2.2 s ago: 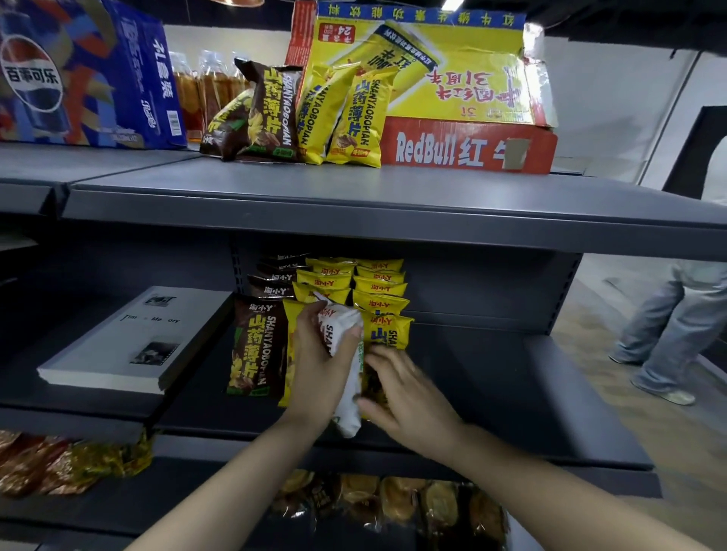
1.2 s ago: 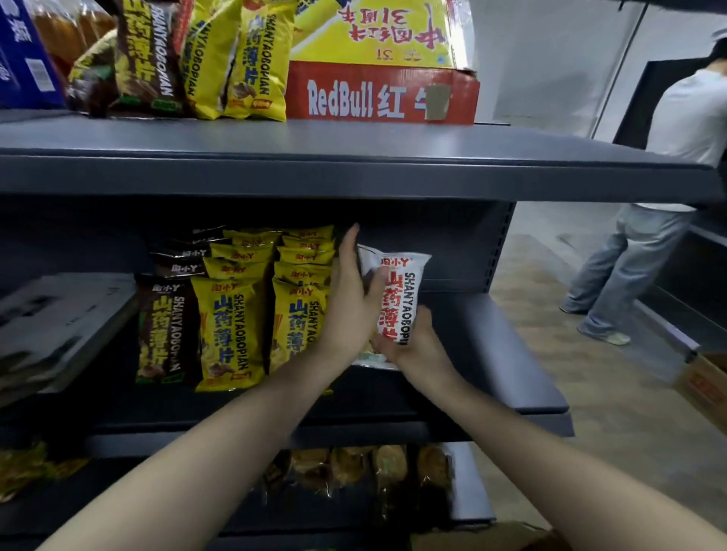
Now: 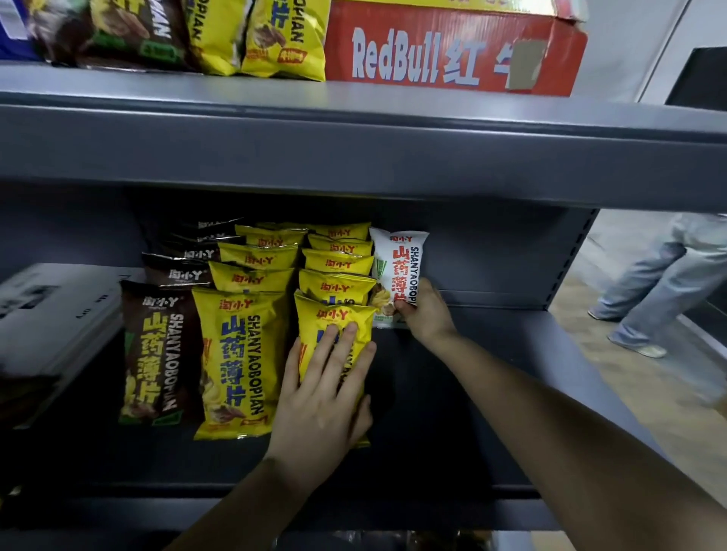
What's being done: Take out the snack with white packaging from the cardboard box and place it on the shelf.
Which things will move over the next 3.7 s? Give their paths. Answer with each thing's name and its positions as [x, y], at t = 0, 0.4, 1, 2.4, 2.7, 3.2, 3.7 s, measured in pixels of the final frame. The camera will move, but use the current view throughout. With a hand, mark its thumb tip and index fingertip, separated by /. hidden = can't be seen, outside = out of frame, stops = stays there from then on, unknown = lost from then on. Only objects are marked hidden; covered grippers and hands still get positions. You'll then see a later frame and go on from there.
left hand: [362, 391]/[365, 341] [363, 391]/[366, 343] [384, 373]/[371, 345] outside outside outside outside
right hand: [399, 302]/[409, 290] [402, 303]/[397, 246] [417, 357]/[428, 299] outside outside outside outside

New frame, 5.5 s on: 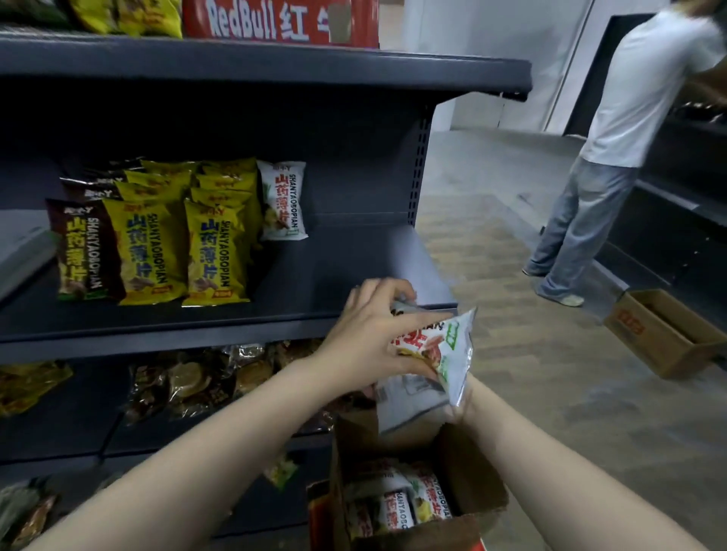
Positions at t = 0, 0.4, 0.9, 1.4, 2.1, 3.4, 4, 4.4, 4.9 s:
white snack bag: hidden [402, 331] [370, 276] [316, 234] [288, 199] [275, 204] [277, 177] stops
white snack bag: [437, 350] [378, 289] [331, 265] [254, 219] [147, 186] [156, 195] [264, 217] [285, 218] [280, 226]
left hand: [436, 369]/[441, 312] [344, 283]/[392, 284] [361, 261]/[344, 209] [274, 220]/[253, 169] [177, 196]/[141, 147] [182, 201]/[149, 152] [289, 231]/[241, 183] [247, 274]/[212, 222] [245, 268]/[214, 225]

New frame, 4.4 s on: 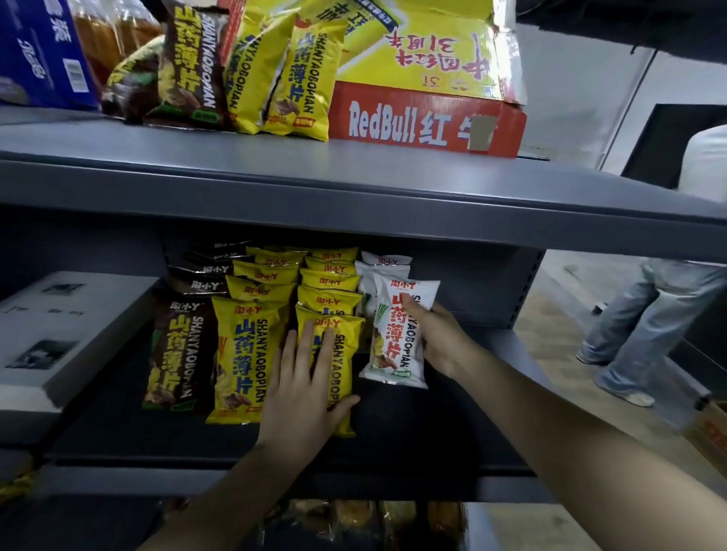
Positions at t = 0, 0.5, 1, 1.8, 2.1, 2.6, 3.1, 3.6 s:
white snack bag: [400, 331] [382, 330] [378, 330] stops
left hand: [356, 400]/[323, 333] [353, 391]/[323, 334] [353, 391]/[322, 335] [347, 384]/[347, 331] [360, 393]/[344, 336] [417, 438]/[424, 419] outside outside
right hand: [401, 298]/[393, 301] [378, 296]/[387, 293] [359, 373]/[367, 312] [361, 366]/[363, 303] [360, 368]/[367, 311] [432, 413]/[432, 387] outside outside

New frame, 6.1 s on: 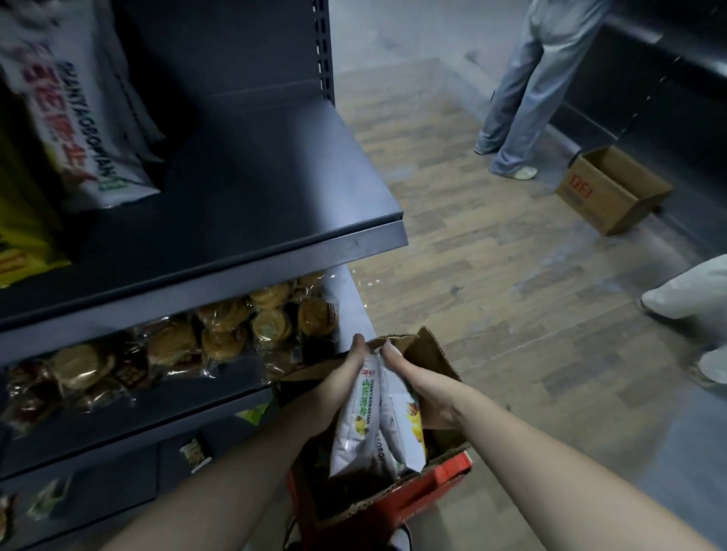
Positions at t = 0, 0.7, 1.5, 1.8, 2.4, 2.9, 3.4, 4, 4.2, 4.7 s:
white snack bag: [401, 415] [382, 398] [179, 201] [107, 134] [86, 145] [87, 152] [86, 156] [28, 70] stops
white snack bag: [359, 415] [322, 380] [61, 230] outside outside outside outside [10, 152] [46, 149] [96, 183]
left hand: [365, 332]/[389, 351] [348, 281]/[341, 299] outside outside outside outside outside outside outside [46, 233]/outside
right hand: [377, 348]/[363, 384] [340, 308]/[320, 306] [43, 131]/[117, 73] outside/[74, 1] outside/[81, 51] outside/[60, 49] [38, 213]/[3, 89] outside [9, 203]/[11, 163] [68, 215]/[100, 191]

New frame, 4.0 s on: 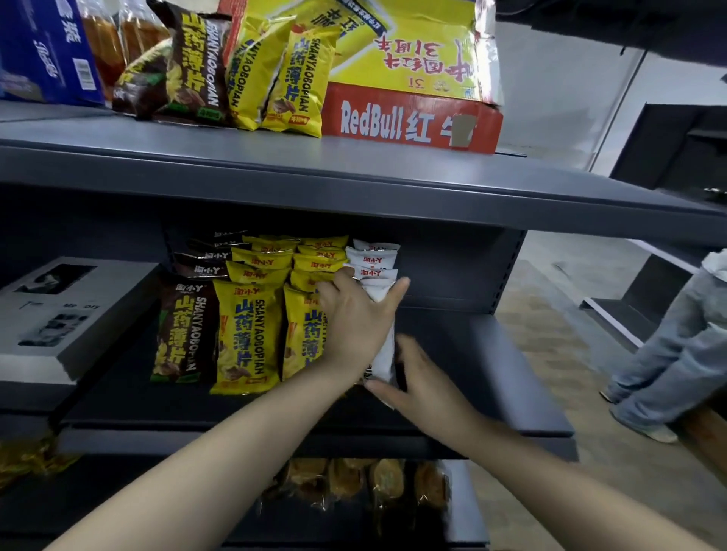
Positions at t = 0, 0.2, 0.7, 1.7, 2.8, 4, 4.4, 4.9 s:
left hand: [404, 284]/[351, 274] [402, 272]/[354, 277] [360, 379]/[352, 322] [313, 401]/[315, 309] [254, 385]/[239, 304] [410, 466]/[420, 460] outside/[473, 529] outside
right hand: [365, 378]/[377, 337] [369, 365]/[373, 342] [373, 371]/[379, 355] [351, 390]/[341, 311] [313, 369]/[305, 322] [437, 410]/[434, 394] [504, 462]/[492, 446] outside

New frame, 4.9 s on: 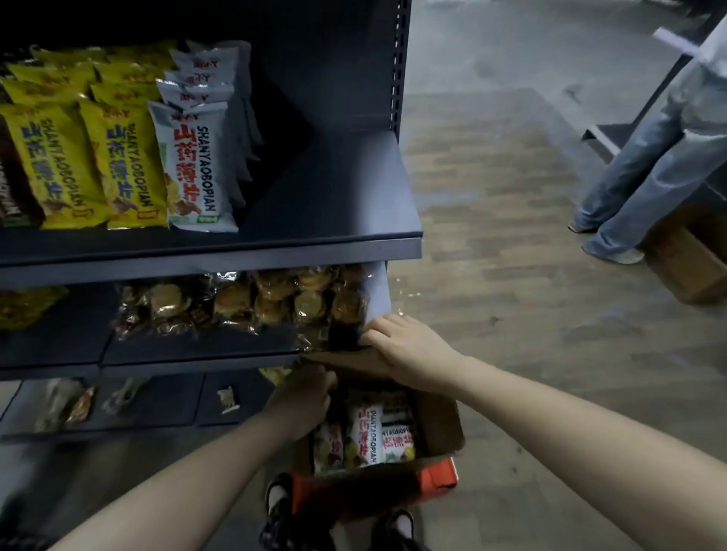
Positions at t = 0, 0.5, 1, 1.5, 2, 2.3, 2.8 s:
white snack bag: [328, 445] [328, 445] [328, 445] [328, 445] [332, 429] [335, 439] [341, 454]
left hand: [327, 384]/[333, 380] [342, 406]/[344, 404] [339, 414]/[340, 416] [340, 415]/[338, 411] [341, 425]/[333, 432] [341, 417]/[336, 421] [351, 439]/[343, 440]
right hand: [378, 351]/[371, 341] [392, 393]/[385, 382] [386, 412]/[391, 403] [374, 423]/[382, 415] [366, 415]/[375, 409] [361, 418]/[376, 412] [354, 427]/[367, 407]

